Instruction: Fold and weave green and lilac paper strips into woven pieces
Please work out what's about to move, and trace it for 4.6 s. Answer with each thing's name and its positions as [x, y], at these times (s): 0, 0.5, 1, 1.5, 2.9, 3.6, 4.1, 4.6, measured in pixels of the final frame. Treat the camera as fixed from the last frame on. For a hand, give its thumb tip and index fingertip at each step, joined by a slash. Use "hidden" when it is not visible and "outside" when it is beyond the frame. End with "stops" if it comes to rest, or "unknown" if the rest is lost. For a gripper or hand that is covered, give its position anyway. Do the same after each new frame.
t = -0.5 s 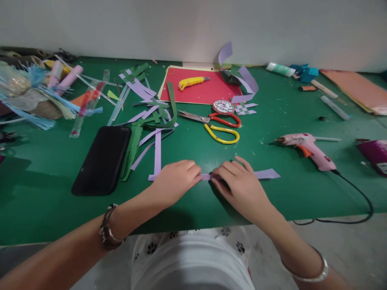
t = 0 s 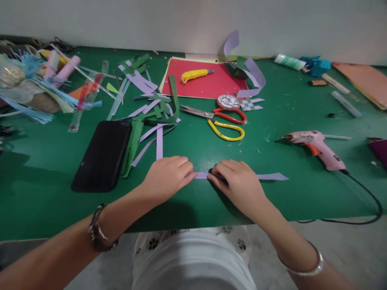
long lilac paper strip: [206, 176] [203, 174] [204, 175] [203, 175] [216, 175] stops
left hand: [197, 173]/[185, 175] [189, 173]/[177, 175] [173, 170]/[161, 176] [163, 178]/[172, 169] [225, 224]/[218, 179] [225, 222]/[216, 179] stops
right hand: [210, 174]/[215, 180] [211, 173]/[216, 179] [211, 173]/[216, 179] [210, 174]/[215, 178] [233, 174]/[239, 180] [251, 178]/[256, 183] [260, 177]/[264, 184] [261, 176]/[264, 183]

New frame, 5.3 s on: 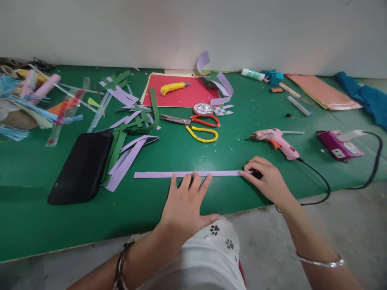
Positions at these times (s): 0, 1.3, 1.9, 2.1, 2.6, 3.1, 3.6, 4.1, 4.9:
left hand: [219, 213]/[209, 176] [215, 213]/[205, 177] [186, 217]/[178, 179] [175, 216]/[168, 179] [174, 210]/[173, 177] [169, 206]/[167, 175] [163, 204]/[162, 175] [158, 187]/[159, 171] [184, 188]/[189, 162]
right hand: [239, 170]/[245, 176] [207, 201]/[206, 172] [208, 201]/[207, 171] [209, 201]/[207, 171] [181, 203]/[178, 173] [186, 200]/[186, 171] [233, 191]/[231, 165] [233, 169]/[227, 170] [216, 171]/[212, 173]

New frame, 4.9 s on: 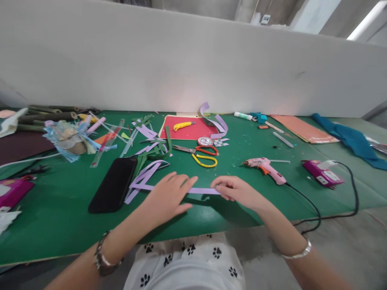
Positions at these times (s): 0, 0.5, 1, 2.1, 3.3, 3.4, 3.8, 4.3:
long lilac paper strip: [195, 191] [199, 177] [199, 158] [197, 166] [151, 165] [159, 170] [175, 169] [182, 175]
left hand: [191, 202]/[195, 181] [195, 179]/[188, 187] [192, 160]/[188, 166] [189, 174]/[192, 157] [156, 164]/[145, 176] [163, 167]/[153, 178] [185, 170]/[184, 172] [177, 171]/[171, 179]
right hand: [215, 188]/[212, 191] [202, 180]/[202, 182] [206, 160]/[211, 170] [231, 164]/[223, 169] [241, 155]/[239, 161] [236, 154]/[231, 157] [200, 172]/[202, 178] [203, 177]/[209, 190]

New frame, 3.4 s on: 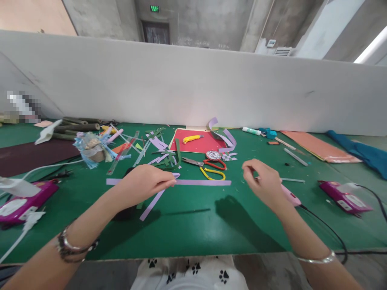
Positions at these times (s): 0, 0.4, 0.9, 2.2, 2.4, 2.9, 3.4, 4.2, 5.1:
long lilac paper strip: [171, 182] [185, 182] [191, 189] [198, 196] [200, 196] [183, 190] [179, 188] [205, 181] [203, 189]
left hand: [174, 180]/[164, 189] [194, 184]/[193, 186] [187, 184]/[180, 192] [196, 195]/[187, 206] [198, 196]/[186, 204] [183, 188]/[173, 198] [195, 189]/[189, 194] [150, 164]/[147, 171] [197, 191]/[191, 194]
right hand: [244, 171]/[239, 173] [208, 186]/[211, 193] [211, 192]/[217, 206] [203, 194]/[204, 201] [213, 194]/[212, 200] [237, 178]/[234, 184] [198, 193]/[206, 201] [229, 189]/[239, 201] [218, 187]/[217, 194]

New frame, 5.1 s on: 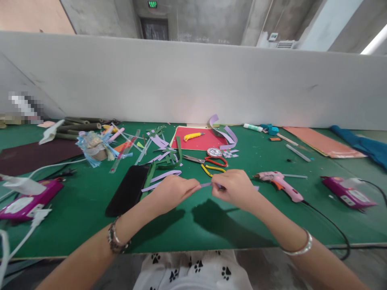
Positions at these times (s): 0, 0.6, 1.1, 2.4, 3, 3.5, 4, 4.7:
long lilac paper strip: [205, 185] [198, 182] [186, 181] [207, 185] [199, 196] [202, 190] [176, 174] [184, 174]
left hand: [199, 188]/[193, 191] [173, 183]/[170, 189] [175, 180]/[170, 185] [150, 170]/[144, 179] [196, 200]/[187, 212] [188, 192]/[181, 209] [163, 184]/[151, 198] [162, 168]/[160, 180]
right hand: [220, 184]/[219, 190] [244, 176]/[244, 184] [224, 178]/[218, 172] [231, 191]/[240, 208] [202, 198]/[207, 203] [225, 187]/[226, 195] [255, 172]/[253, 180] [214, 177]/[219, 188]

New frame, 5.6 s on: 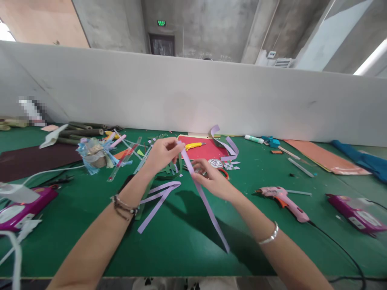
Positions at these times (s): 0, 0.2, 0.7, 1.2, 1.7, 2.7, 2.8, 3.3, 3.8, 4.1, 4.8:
long lilac paper strip: [204, 200] [207, 201] [211, 204] [194, 201] [215, 205] [204, 205] [199, 205] [201, 204] [204, 193] [204, 192] [191, 206]
left hand: [184, 146]/[177, 155] [196, 144]/[193, 149] [205, 151]/[204, 154] [203, 147]/[201, 154] [207, 154]/[206, 158] [203, 153]/[204, 153] [202, 152]/[202, 153] [205, 153]/[207, 157] [203, 146]/[202, 144] [202, 145]/[204, 143] [202, 148]/[203, 155]
right hand: [191, 175]/[191, 167] [191, 153]/[190, 159] [199, 155]/[202, 169] [203, 145]/[204, 160] [202, 146]/[206, 151] [203, 147]/[204, 151] [202, 147]/[203, 151] [203, 147]/[203, 151] [200, 148]/[200, 152] [201, 148]/[201, 152] [203, 148]/[205, 153]

